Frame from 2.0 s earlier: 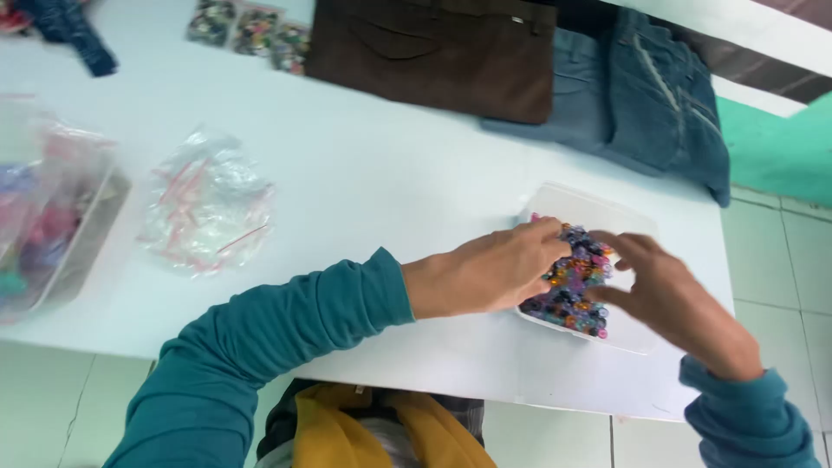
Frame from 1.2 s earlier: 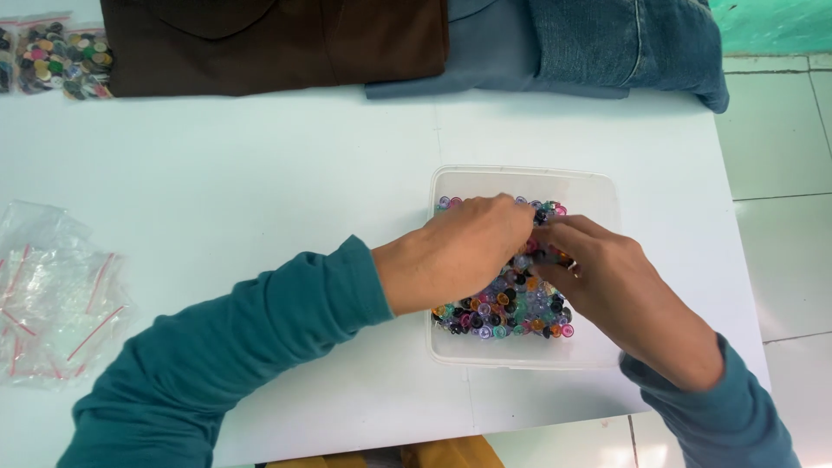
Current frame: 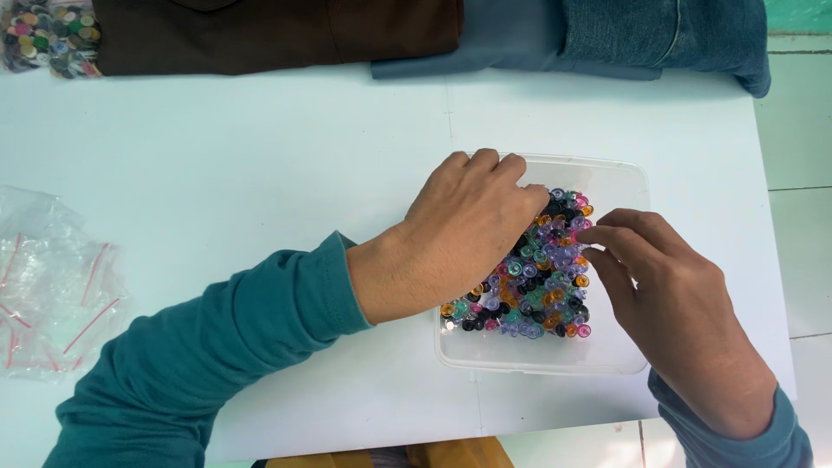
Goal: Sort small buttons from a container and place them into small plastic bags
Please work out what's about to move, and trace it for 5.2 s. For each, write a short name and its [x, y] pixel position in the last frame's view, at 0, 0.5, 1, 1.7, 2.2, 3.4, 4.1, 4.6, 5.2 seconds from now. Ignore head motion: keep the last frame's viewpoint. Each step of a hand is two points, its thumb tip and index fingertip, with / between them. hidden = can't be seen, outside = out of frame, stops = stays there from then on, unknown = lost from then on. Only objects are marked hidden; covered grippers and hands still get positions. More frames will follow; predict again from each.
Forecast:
black button: hidden hidden hidden hidden hidden hidden [365, 263] [283, 272] [280, 276]
black button: hidden hidden hidden hidden hidden hidden [444, 272] [305, 264] [305, 268]
left hand: [479, 224]/[510, 221] [501, 226]/[507, 242] [493, 231]/[513, 239] [270, 247]/[265, 237] [274, 251]/[265, 234] [478, 242]/[476, 246] [358, 270]/[345, 265] [272, 278]/[272, 275] [271, 281]/[270, 271]
right hand: [592, 249]/[580, 237] [555, 233]/[542, 220] [562, 248]/[545, 234] [299, 252]/[272, 233] [283, 263]/[251, 241] [526, 262]/[517, 249] [433, 291]/[434, 274] [294, 275]/[292, 264] [289, 282]/[289, 268]

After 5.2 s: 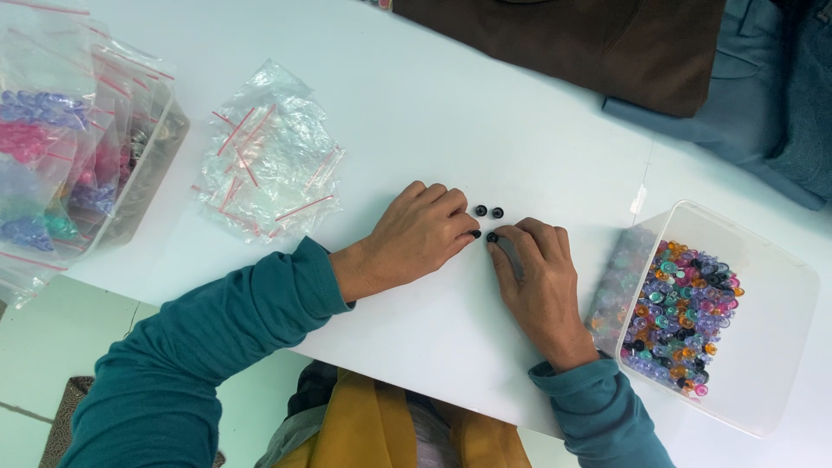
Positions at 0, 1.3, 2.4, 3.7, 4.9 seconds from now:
left hand: [472, 235]/[468, 226] [628, 276]/[639, 291] [476, 277]/[481, 265] [556, 282]/[558, 268] [641, 278]/[652, 283]
right hand: [495, 242]/[499, 231] [691, 346]/[676, 316] [526, 311]/[531, 288] [565, 326]/[573, 302] [678, 336]/[676, 317]

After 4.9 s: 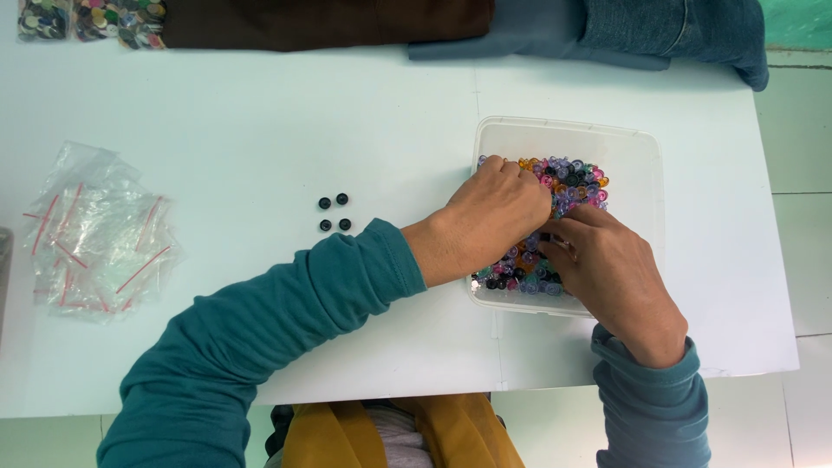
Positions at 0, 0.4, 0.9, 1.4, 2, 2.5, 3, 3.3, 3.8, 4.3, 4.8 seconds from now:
black button: hidden hidden [301, 287] [316, 284] hidden hidden hidden hidden hidden [318, 289] [318, 289]
black button: hidden hidden hidden hidden hidden hidden hidden hidden [348, 277] [319, 322] [317, 322]
black button: hidden hidden hidden hidden hidden hidden hidden hidden [491, 231] [343, 314] [342, 320]
left hand: [506, 207]/[514, 208] [474, 248]/[512, 248] [298, 294]/[322, 269] [319, 291]/[332, 255] [349, 273]/[361, 258] [499, 222]/[502, 232] [505, 208]/[502, 210] [515, 166]/[517, 184] [346, 272]/[331, 274] [315, 318]/[311, 322] [313, 319]/[317, 313]
right hand: [550, 250]/[545, 232] [530, 243]/[523, 234] [348, 296]/[332, 274] [342, 284]/[335, 273] [401, 289]/[392, 267] [534, 262]/[514, 253] [511, 259]/[516, 250] [498, 256]/[501, 244] [500, 247]/[498, 225] [348, 323]/[342, 307] [346, 326]/[341, 308]

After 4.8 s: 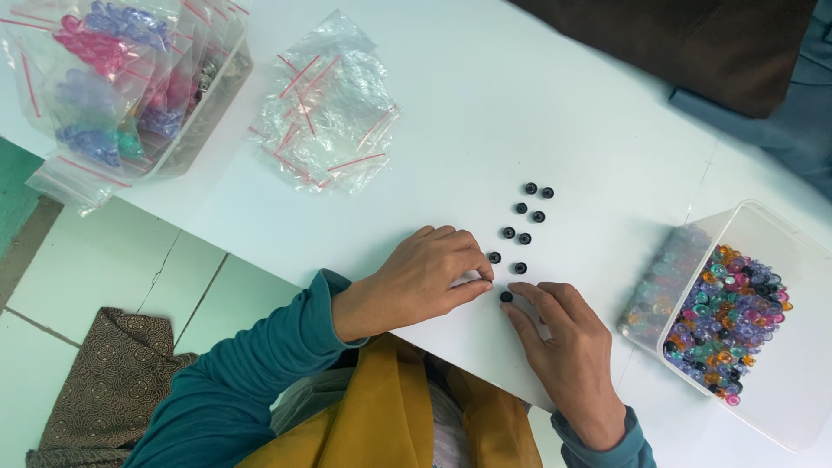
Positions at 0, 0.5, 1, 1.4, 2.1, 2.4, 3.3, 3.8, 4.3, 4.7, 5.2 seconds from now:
small clear zip bag: hidden hidden hidden [332, 97] [489, 166] [586, 195] [557, 184] [545, 189] [529, 156] [522, 158] [545, 169]
left hand: [487, 284]/[486, 280] [487, 244]/[495, 207] [320, 151]/[314, 123] [312, 158]/[311, 134] [439, 206]/[434, 149] [573, 199]/[563, 198] [561, 188]/[567, 162] [563, 223]/[587, 166] [557, 190]/[568, 137] [547, 185]/[546, 153] [552, 202]/[581, 136]
right hand: [510, 306]/[514, 287] [520, 271]/[533, 223] [385, 134]/[378, 103] [326, 111]/[325, 67] [456, 187]/[481, 169] [557, 211]/[586, 194] [552, 202]/[553, 208] [556, 200]/[555, 200] [583, 191]/[592, 166] [567, 180]/[574, 161] [544, 188]/[544, 185]

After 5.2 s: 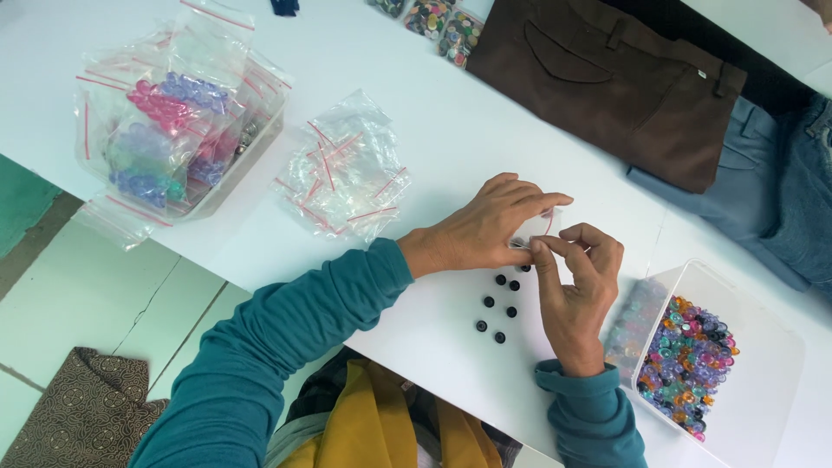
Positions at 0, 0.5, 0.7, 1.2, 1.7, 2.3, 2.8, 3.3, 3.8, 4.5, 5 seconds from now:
black button: [517, 243] [517, 243] [517, 243] [556, 227] [558, 238] hidden hidden hidden hidden hidden hidden
black button: [531, 246] [531, 245] [531, 245] [565, 233] [566, 243] hidden hidden hidden hidden hidden hidden
black button: [509, 258] [509, 258] [509, 258] [509, 258] [509, 258] [509, 258] [511, 256] [546, 238] [531, 247] hidden hidden
black button: [525, 268] [525, 268] [525, 268] [525, 268] [525, 268] [525, 268] [526, 262] [558, 246] hidden hidden hidden
small clear zip bag: [538, 225] [517, 197] [513, 198] [520, 214] [523, 226] [517, 207] [518, 211] [518, 229] [520, 239] [516, 204] [518, 214]
left hand: [542, 253]/[566, 199] [526, 226]/[541, 177] [523, 227]/[536, 177] [530, 244]/[542, 197] [533, 262]/[548, 210] [527, 242]/[541, 190] [525, 244]/[541, 191] [526, 265]/[544, 214] [526, 275]/[546, 228] [526, 241]/[541, 186] [526, 252]/[543, 198]
right hand: [539, 241]/[539, 239] [533, 243]/[542, 229] [521, 247]/[531, 232] [555, 233]/[564, 217] [549, 238]/[563, 216] [547, 242]/[549, 228] [516, 262]/[518, 250] [551, 242]/[556, 225] [550, 245]/[558, 228] [507, 283]/[504, 265] [513, 276]/[509, 260]

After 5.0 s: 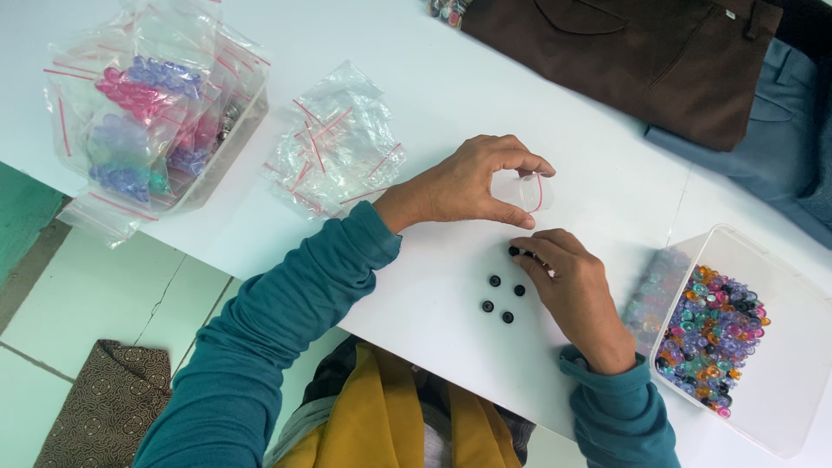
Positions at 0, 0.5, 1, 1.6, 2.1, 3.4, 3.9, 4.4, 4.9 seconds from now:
black button: [514, 251] [556, 222] [531, 227] hidden hidden hidden hidden hidden hidden
black button: [529, 255] [569, 229] hidden hidden hidden hidden hidden hidden hidden
black button: [487, 306] [487, 306] [487, 306] [487, 306] [487, 306] [487, 306] [487, 306] [523, 286] [553, 255]
black button: [507, 317] [507, 317] [507, 317] [507, 317] [507, 317] [507, 317] [507, 317] [532, 286] [564, 260]
small clear zip bag: [523, 191] [522, 211] [523, 218] [518, 201] [522, 206] [525, 231] [525, 217] [525, 222] [528, 237]
left hand: [532, 232]/[550, 173] [531, 251]/[553, 194] [530, 256]/[554, 204] [529, 241]/[547, 183] [531, 245]/[551, 189] [532, 267]/[557, 219] [531, 252]/[553, 205] [530, 257]/[553, 211] [531, 277]/[564, 228]
right hand: [520, 257]/[516, 240] [559, 228]/[564, 208] [553, 227]/[557, 210] [517, 301]/[511, 269] [506, 285]/[498, 265] [556, 248]/[562, 233] [502, 328]/[491, 292] [526, 297]/[521, 281] [557, 261]/[559, 248]

